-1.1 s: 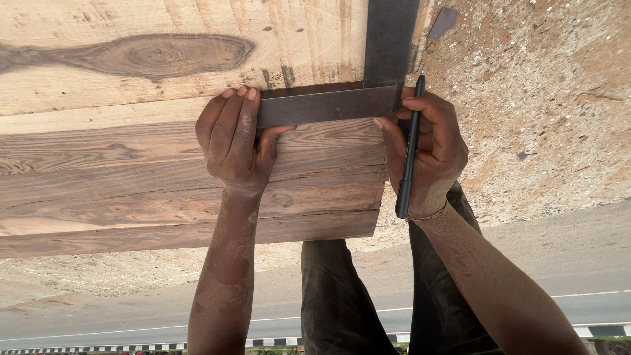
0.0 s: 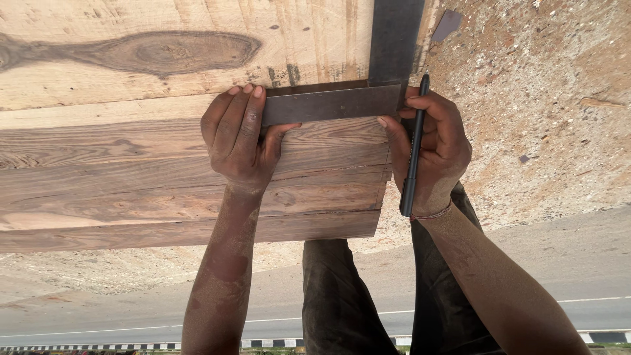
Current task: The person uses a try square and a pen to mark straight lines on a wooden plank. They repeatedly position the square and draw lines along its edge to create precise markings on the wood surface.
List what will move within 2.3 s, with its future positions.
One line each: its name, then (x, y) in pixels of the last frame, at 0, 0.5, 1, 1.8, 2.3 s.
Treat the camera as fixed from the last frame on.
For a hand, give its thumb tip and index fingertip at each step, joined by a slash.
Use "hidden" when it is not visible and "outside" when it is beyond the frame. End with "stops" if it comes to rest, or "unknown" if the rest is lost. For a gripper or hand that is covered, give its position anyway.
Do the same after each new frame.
right hand: (384, 115)/(414, 97) (387, 115)/(415, 96) (386, 114)/(413, 96) (386, 115)/(412, 95) (379, 100)/(412, 73)

